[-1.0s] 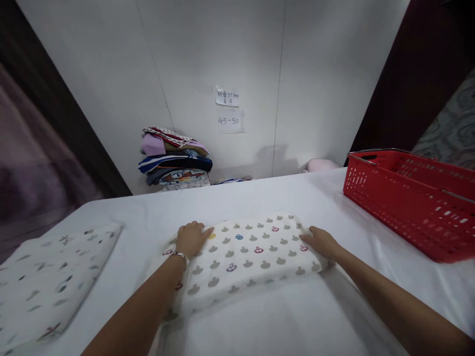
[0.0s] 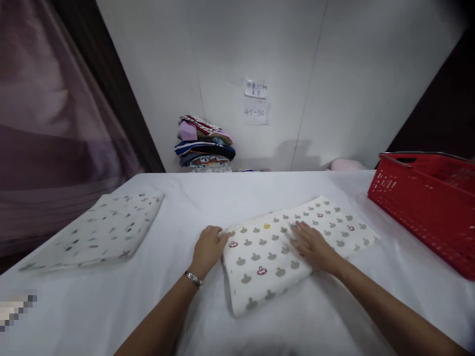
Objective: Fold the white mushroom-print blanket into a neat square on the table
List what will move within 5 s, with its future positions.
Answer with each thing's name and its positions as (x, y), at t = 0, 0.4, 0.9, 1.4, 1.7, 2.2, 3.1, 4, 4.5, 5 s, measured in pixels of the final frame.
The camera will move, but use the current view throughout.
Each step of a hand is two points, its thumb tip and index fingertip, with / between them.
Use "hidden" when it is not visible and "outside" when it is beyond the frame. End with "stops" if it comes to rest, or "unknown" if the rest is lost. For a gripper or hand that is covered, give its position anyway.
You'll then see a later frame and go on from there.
white mushroom-print blanket: (291, 247) (298, 251) (297, 250) (292, 248) (288, 247) (282, 245) (282, 237) (287, 241) stops
left hand: (229, 234)/(224, 233) (228, 256)/(225, 258) (231, 246)/(224, 247) (233, 230)/(230, 238) (238, 228)/(231, 235) (243, 225)/(239, 232) (239, 222)/(234, 235) (253, 234)/(250, 222) (257, 241)/(251, 224) (257, 240)/(251, 223)
right hand: (295, 245)/(291, 230) (268, 281)/(259, 259) (256, 288)/(246, 266) (272, 228)/(268, 216) (282, 217)/(276, 209) (290, 212)/(285, 210) (298, 204)/(296, 205) (302, 204)/(302, 195) (307, 203)/(310, 197) (306, 220)/(306, 208)

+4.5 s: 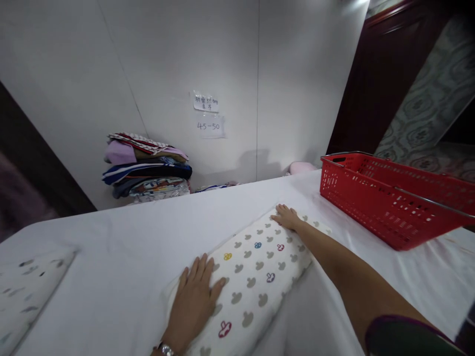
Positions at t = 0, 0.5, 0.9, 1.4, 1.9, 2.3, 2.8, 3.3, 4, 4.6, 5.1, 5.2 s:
left hand: (222, 282)/(213, 260) (221, 282)/(213, 259) (227, 319)/(227, 282) outside/(246, 332) outside/(234, 347) outside/(235, 353) (197, 315)/(197, 291) (194, 311)/(193, 287) (216, 290)/(208, 269) (216, 292)/(208, 269) unknown
right hand: (272, 216)/(275, 207) (273, 236)/(271, 222) (298, 233)/(297, 221) (282, 279)/(273, 254) (277, 328)/(261, 284) outside/(242, 322) outside/(195, 344) outside/(200, 306) (226, 281)/(226, 255) (262, 230)/(265, 217) (281, 216)/(283, 208) (282, 216)/(284, 208)

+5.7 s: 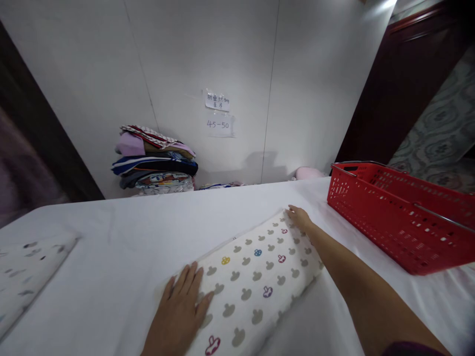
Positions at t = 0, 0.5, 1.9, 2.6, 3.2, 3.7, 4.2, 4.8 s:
white mushroom-print blanket: (249, 280) (249, 279) (249, 280) (248, 280) (246, 281) (243, 282) (210, 285) (200, 285)
left hand: (209, 297)/(203, 271) (208, 298)/(204, 271) (206, 298)/(203, 271) (209, 296)/(203, 270) (177, 294)/(155, 280) (172, 279)/(161, 268) unknown
right hand: (288, 211)/(289, 207) (288, 207)/(287, 209) (285, 211)/(284, 212) (277, 227)/(276, 220) (323, 239)/(326, 235) (321, 243)/(322, 240) (308, 284)/(307, 278) (307, 282)/(310, 287)

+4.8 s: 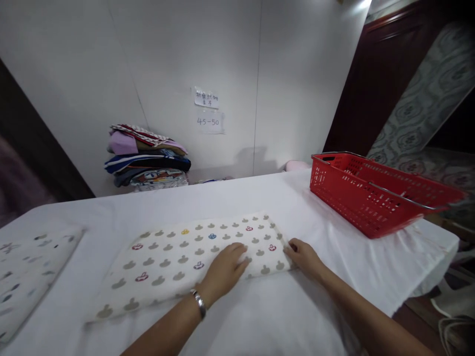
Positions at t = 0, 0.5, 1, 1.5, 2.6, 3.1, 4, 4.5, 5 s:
white mushroom-print blanket: (200, 257) (200, 255) (202, 254) (204, 253) (210, 252) stops
left hand: (246, 262)/(248, 251) (274, 218)/(268, 223) (279, 225)/(270, 222) (278, 228)/(275, 228) (248, 219)/(249, 221) (234, 221)/(235, 216) (266, 217)/(267, 216) stops
right hand: (287, 249)/(290, 253) (288, 254)/(280, 251) (290, 253)/(283, 245) (291, 255)/(286, 242) (283, 233)/(282, 222) (269, 214)/(269, 209) (271, 211)/(269, 206) (271, 214)/(269, 210) (276, 222)/(273, 213)

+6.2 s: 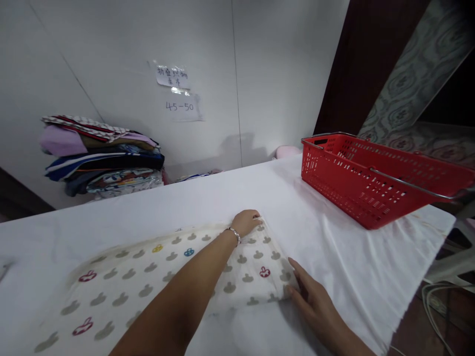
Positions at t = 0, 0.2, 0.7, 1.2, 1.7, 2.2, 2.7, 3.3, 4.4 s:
white mushroom-print blanket: (171, 280) (170, 280) (173, 285) (173, 288) (173, 289) (181, 285) (181, 285) (182, 284) (184, 282)
left hand: (261, 221)/(261, 219) (261, 222)/(260, 217) (262, 223)/(256, 217) (262, 222)/(256, 218) (260, 223)/(255, 221) (220, 234)/(219, 230) (214, 236)/(209, 235) (212, 231)/(209, 233) (210, 229)/(208, 232)
right hand: (292, 287)/(289, 259) (292, 288)/(287, 262) (228, 345)/(211, 329) (217, 320)/(214, 313) (246, 275)/(238, 264) (253, 244)/(248, 229) (254, 225)/(250, 222) (254, 219)/(253, 219) (256, 211)/(261, 213)

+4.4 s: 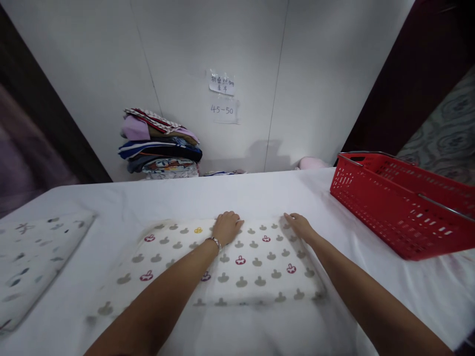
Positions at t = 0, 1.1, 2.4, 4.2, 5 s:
white mushroom-print blanket: (217, 261) (227, 267) (233, 260) (222, 257) (244, 262)
left hand: (243, 221)/(239, 223) (209, 222)/(209, 223) unknown
right hand: (286, 213)/(288, 217) (290, 219)/(290, 216) (289, 218)/(289, 218) (223, 253)/(225, 236) unknown

